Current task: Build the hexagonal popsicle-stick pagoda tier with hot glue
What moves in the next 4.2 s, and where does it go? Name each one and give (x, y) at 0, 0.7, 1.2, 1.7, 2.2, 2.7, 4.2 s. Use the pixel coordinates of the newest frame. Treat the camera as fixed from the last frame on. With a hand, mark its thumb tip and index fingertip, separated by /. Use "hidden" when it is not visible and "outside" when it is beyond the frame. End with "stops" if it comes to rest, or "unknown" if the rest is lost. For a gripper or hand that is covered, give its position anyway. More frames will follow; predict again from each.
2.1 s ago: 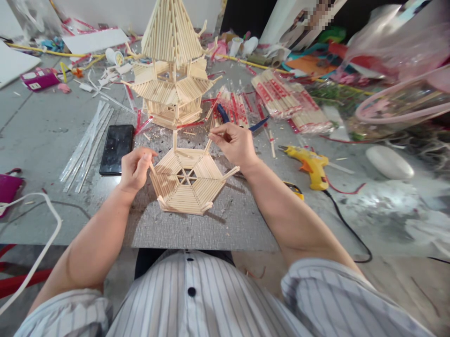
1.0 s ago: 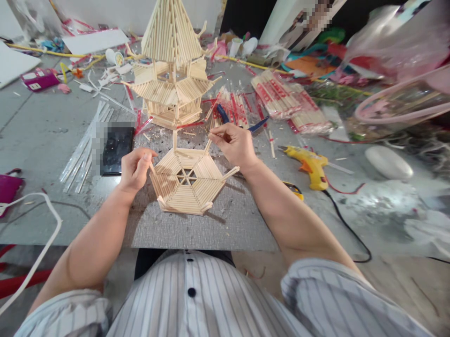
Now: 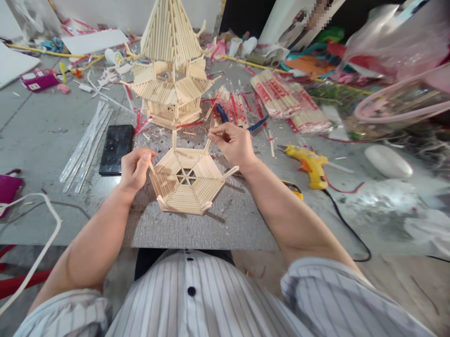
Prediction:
right hand: (208, 136)/(207, 136) (209, 136)/(208, 136) (209, 136)/(208, 136) (209, 137)/(207, 136) (209, 136)/(208, 136) (209, 138)/(207, 129) (223, 137)/(211, 136)

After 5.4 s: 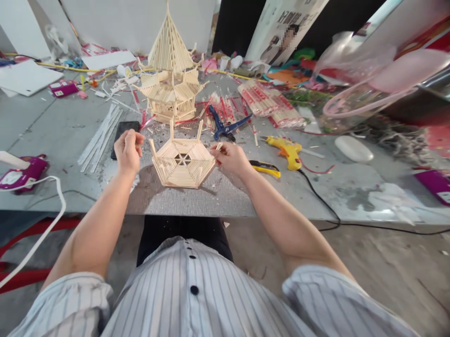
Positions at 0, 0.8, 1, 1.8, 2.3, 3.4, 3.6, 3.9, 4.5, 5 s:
hexagonal stick tier with upright posts: (183, 159) (179, 153) (180, 155) (185, 150) (181, 152) (177, 158) (177, 158) stops
left hand: (133, 127)/(143, 141) (171, 173)/(168, 172) (169, 173)/(168, 171) (176, 174)/(178, 171) (161, 184)/(171, 180) (150, 144)/(146, 144) (152, 147)/(149, 144) (159, 155)/(152, 155) stops
right hand: (208, 151)/(210, 152) (207, 152)/(207, 151) (197, 167)/(196, 163) (201, 167)/(202, 171) (201, 165)/(202, 168) (201, 163)/(201, 165) (201, 162)/(200, 165) (206, 156)/(206, 157) stops

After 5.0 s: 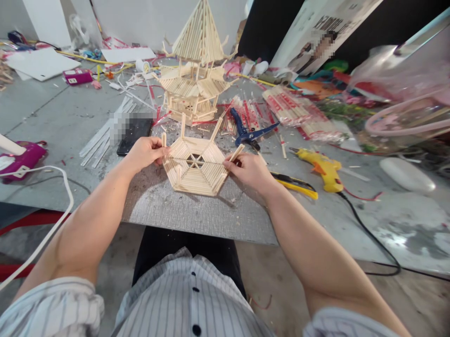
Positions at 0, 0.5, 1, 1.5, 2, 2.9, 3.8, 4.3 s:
hexagonal stick tier with upright posts: (195, 161) (192, 160) (193, 160) (194, 159) (193, 159) (190, 162) (191, 158) (199, 147)
left hand: (172, 152)/(164, 154) (164, 144)/(162, 141) (162, 145)/(166, 143) (162, 140)/(165, 140) (150, 119)/(159, 136) (140, 116)/(147, 140) (139, 111)/(147, 139) (149, 118)/(149, 140)
right hand: (225, 164)/(222, 164) (219, 172)/(218, 174) (218, 175)/(217, 176) (217, 181)/(217, 180) (239, 159)/(234, 156) (222, 168)/(222, 165) (224, 164)/(222, 162) (218, 168)/(220, 168)

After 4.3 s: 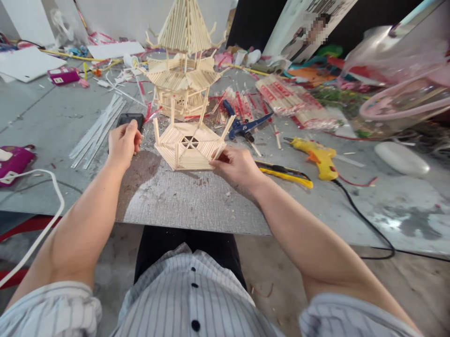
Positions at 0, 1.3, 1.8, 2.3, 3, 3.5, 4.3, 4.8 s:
wooden stick pagoda model: (184, 62) (184, 62) (184, 62) (184, 62) (184, 62) (181, 63) (192, 56) (183, 55)
left hand: (137, 115)/(139, 138) (175, 171)/(173, 172) (171, 168)/(166, 168) (212, 167)/(212, 156) (208, 169)/(211, 166) (207, 169)/(212, 165) (207, 171)/(212, 167) (208, 171)/(212, 169)
right hand: (211, 163)/(213, 163) (207, 167)/(211, 170) (205, 171)/(208, 173) (240, 135)/(237, 139) (210, 105)/(207, 99) (203, 98)/(201, 101) (191, 99)/(192, 106) (203, 101)/(198, 97)

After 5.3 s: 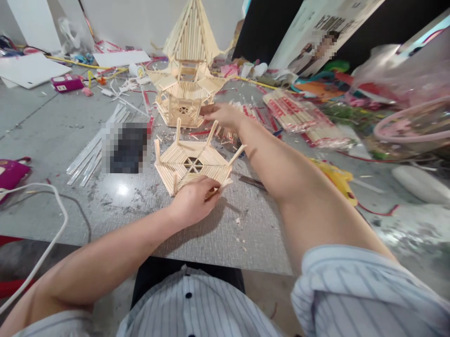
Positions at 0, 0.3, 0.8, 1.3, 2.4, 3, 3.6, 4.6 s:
short wooden stick: (267, 168) (267, 168) (267, 168) (260, 160) (251, 168) (250, 173) (240, 183) (223, 186)
left hand: (217, 194)/(218, 193) (216, 193)/(216, 193) (208, 191)/(204, 194) (209, 188)/(206, 191) (211, 184)/(202, 192) (208, 190)/(206, 193) stops
right hand: (204, 120)/(194, 115) (226, 110)/(218, 108) (289, 150)/(282, 149) (264, 167)/(256, 163) (235, 172)/(238, 168) (242, 174)/(237, 170) (235, 186)/(229, 180) (224, 187)/(220, 185)

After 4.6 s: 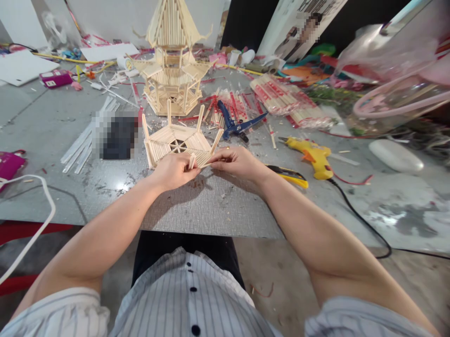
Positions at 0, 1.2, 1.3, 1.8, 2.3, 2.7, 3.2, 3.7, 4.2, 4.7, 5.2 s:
short wooden stick: (207, 165) (206, 165) (206, 165) (206, 166) (207, 165) (206, 165) (207, 166) (207, 171) (206, 169) (210, 166) (216, 159)
left hand: (197, 170)/(194, 175) (197, 170)/(193, 175) (197, 170)/(193, 175) (196, 170)/(194, 175) (196, 170)/(194, 174) (197, 170)/(194, 174) (197, 170)/(194, 174) (197, 177)/(189, 182) (198, 172)/(193, 178) (195, 170)/(191, 176) (198, 165)/(194, 171)
right hand: (208, 166)/(206, 166) (208, 167)/(205, 168) (208, 167)/(205, 168) (209, 167)/(205, 168) (209, 167)/(205, 168) (208, 168)/(205, 168) (208, 168)/(207, 169) (209, 172)/(209, 172) (211, 168)/(213, 170) (266, 141)/(272, 143) (257, 145)/(267, 147)

